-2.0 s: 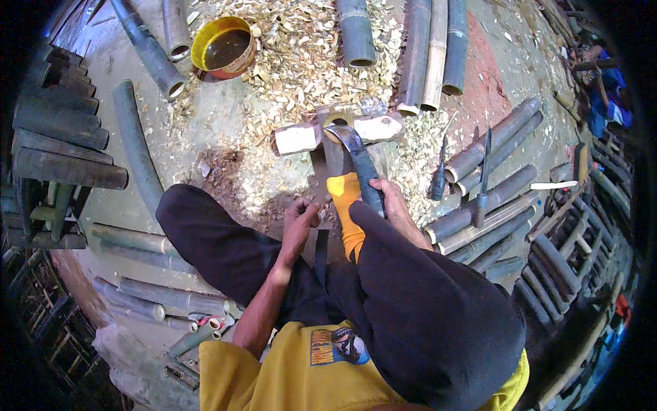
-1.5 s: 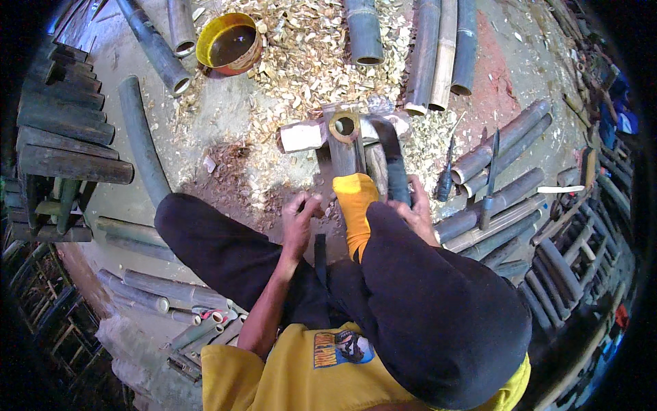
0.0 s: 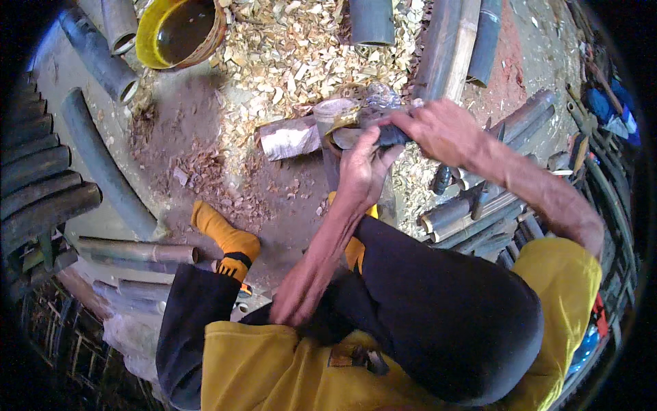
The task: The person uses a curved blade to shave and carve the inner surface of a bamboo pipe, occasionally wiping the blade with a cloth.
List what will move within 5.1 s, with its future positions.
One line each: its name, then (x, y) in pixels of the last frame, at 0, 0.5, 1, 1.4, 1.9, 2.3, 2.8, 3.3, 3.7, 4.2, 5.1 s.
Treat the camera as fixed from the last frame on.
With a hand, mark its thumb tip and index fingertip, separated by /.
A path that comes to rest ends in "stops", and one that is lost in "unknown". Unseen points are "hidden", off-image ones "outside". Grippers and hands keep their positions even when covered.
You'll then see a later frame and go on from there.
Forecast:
curved knife with dark wrapped handle: (382, 136) (385, 153) (378, 156) (364, 123) (360, 108) (371, 128) (290, 198) (274, 128) (320, 214) (303, 215) (281, 197)
left hand: (369, 128)/(383, 124) (384, 151)/(389, 149) (388, 160)/(383, 154) (355, 122)/(366, 118) (349, 130)/(366, 120) (385, 196)/(368, 170) (294, 215)/(283, 201) (236, 123)/(246, 112) (289, 229)/(284, 205) (278, 227)/(276, 204) (280, 216)/(272, 197)
right hand: (413, 132)/(394, 117) (412, 159)/(395, 146) (398, 178)/(395, 154) (387, 121)/(381, 111) (382, 115)/(373, 107) (405, 172)/(417, 131) (294, 201)/(277, 196) (275, 150)/(274, 108) (315, 208)/(295, 202) (303, 203)/(279, 195) (291, 193)/(279, 190)

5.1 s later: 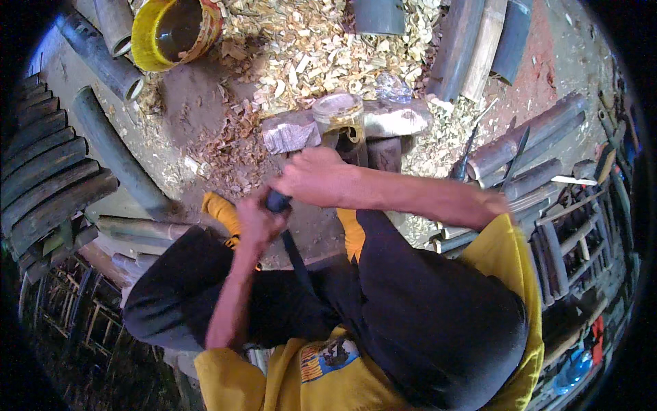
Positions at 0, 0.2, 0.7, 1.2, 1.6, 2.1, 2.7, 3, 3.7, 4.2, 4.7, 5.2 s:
curved knife with dark wrapped handle: (287, 189) (275, 163) (293, 196) (276, 151) (282, 163) (333, 214) (316, 98) (297, 178) (173, 38) (353, 26) (387, 171) (365, 118)
left hand: (286, 207)/(280, 188) (248, 183)/(251, 160) (294, 220)/(284, 200) (243, 163)/(249, 146) (247, 179)/(253, 157) (343, 232)/(330, 216) (280, 89)/(278, 75) (298, 215)/(290, 216) (319, 182)/(306, 159) (357, 168)/(351, 137) (389, 175)/(384, 160) (339, 118)/(355, 106)
right hand: (295, 188)/(285, 184) (288, 169)/(265, 149) (294, 195)/(285, 192) (289, 169)/(274, 142) (292, 172)/(273, 149) (337, 207)/(332, 205) (310, 116)/(317, 88) (329, 181)/(299, 142) (197, 21)/(169, 19) (373, 84)/(368, 48) (397, 202)/(407, 178) (394, 104)/(376, 86)

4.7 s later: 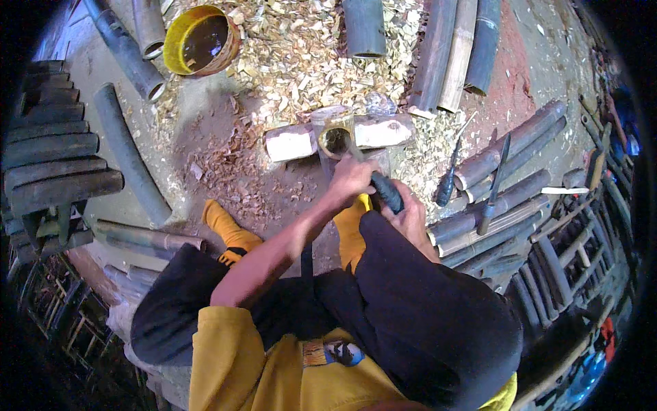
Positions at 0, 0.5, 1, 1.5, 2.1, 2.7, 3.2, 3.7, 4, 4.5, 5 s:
curved knife with dark wrapped handle: (375, 179) (351, 122) (370, 140) (385, 133) (378, 163) (347, 192) (385, 157) (371, 171) (362, 186) (378, 155) (374, 133)
left hand: (377, 183)/(371, 171) (330, 123)/(343, 113) (354, 132)/(373, 134) (372, 131)/(386, 128) (370, 151)/(387, 153) (348, 164)/(351, 182) (369, 145)/(383, 152) (361, 159)/(374, 167) (354, 173)/(352, 181) (379, 158)/(383, 152) (362, 152)/(382, 139)
right hand: (385, 207)/(393, 183) (375, 107)/(359, 93) (413, 149)/(408, 130) (421, 122)/(408, 112) (430, 173)/(415, 148) (351, 223)/(359, 200) (421, 173)/(409, 161) (412, 190)/(404, 168) (376, 220)/(383, 200) (411, 174)/(406, 149) (406, 143)/(405, 133)

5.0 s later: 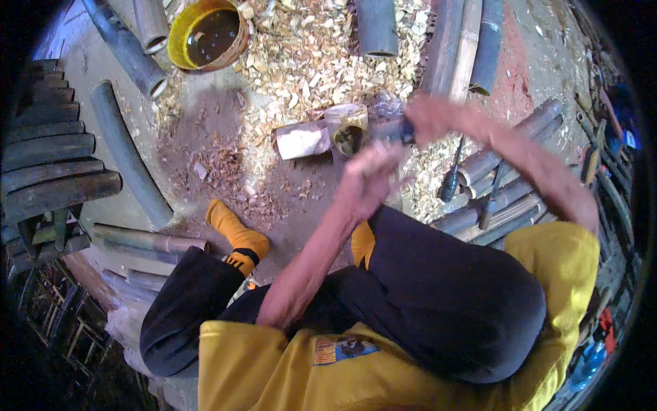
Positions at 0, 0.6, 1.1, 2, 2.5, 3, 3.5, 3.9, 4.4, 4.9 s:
curved knife with dark wrapped handle: (388, 134) (295, 184) (303, 205) (296, 140) (284, 176) (300, 134) (306, 209) (306, 204) (299, 190) (322, 119)
left hand: (381, 152)/(395, 140) (263, 207)/(268, 178) (294, 228)/(288, 208) (262, 142)/(269, 126) (273, 201)/(269, 182) (260, 133)/(268, 120) (301, 229)/(296, 213) (304, 231)/(294, 217) (297, 209)/(288, 192) (283, 108)/(287, 98)
right hand: (418, 143)/(417, 133) (304, 195)/(286, 167) (321, 203)/(300, 194) (306, 148)/(295, 118) (306, 181)/(285, 170) (309, 146)/(302, 106) (321, 205)/(305, 194) (321, 202)/(310, 195) (311, 189)/(302, 183) (320, 134)/(316, 109)

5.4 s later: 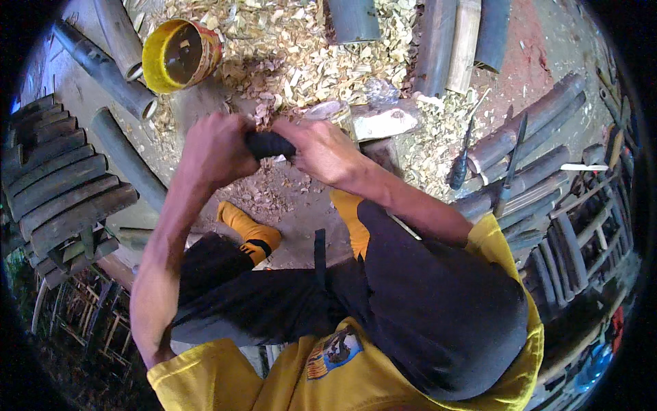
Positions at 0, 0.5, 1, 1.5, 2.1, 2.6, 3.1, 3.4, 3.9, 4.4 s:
curved knife with dark wrapped handle: (282, 145) (247, 152) (204, 49) (395, 164) (383, 179) (396, 147) (378, 167) (393, 129) (365, 178) (289, 192)
left hand: (247, 151)/(245, 137) (270, 193)/(264, 184) (332, 193)/(316, 172) (370, 154)/(394, 144) (376, 165)/(386, 171) (383, 139)/(395, 132) (377, 158)/(383, 157) (374, 130)/(389, 126) (357, 202)/(361, 179) (257, 216)/(259, 187)
right hand: (298, 157)/(283, 135) (324, 173)/(339, 100) (194, 54)/(210, 54) (441, 181)/(430, 151) (410, 204)/(407, 178) (440, 131)/(417, 120) (406, 196)/(392, 162) (437, 125)/(411, 115) (367, 218)/(379, 188) (295, 197)/(273, 176)

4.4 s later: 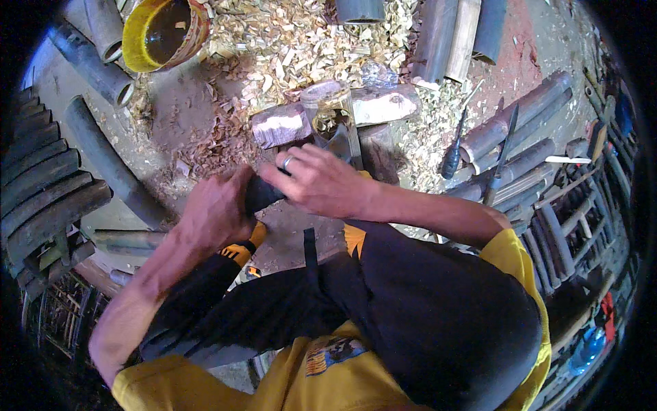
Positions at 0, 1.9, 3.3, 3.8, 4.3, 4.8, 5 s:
curved knife with dark wrapped handle: (282, 181) (284, 175) (264, 150) (169, 22) (372, 108) (387, 135) (387, 115)
left hand: (245, 209)/(248, 175) (264, 201)/(263, 180) (299, 206)/(283, 180) (321, 187)/(307, 170) (353, 178)/(352, 140) (386, 129)/(392, 128) (373, 111)/(385, 101)
right hand: (290, 186)/(266, 162) (293, 182)/(278, 168) (333, 186)/(333, 133) (167, 37)/(176, 34) (379, 162)/(382, 139) (417, 157)/(415, 132) (439, 116)/(424, 89)

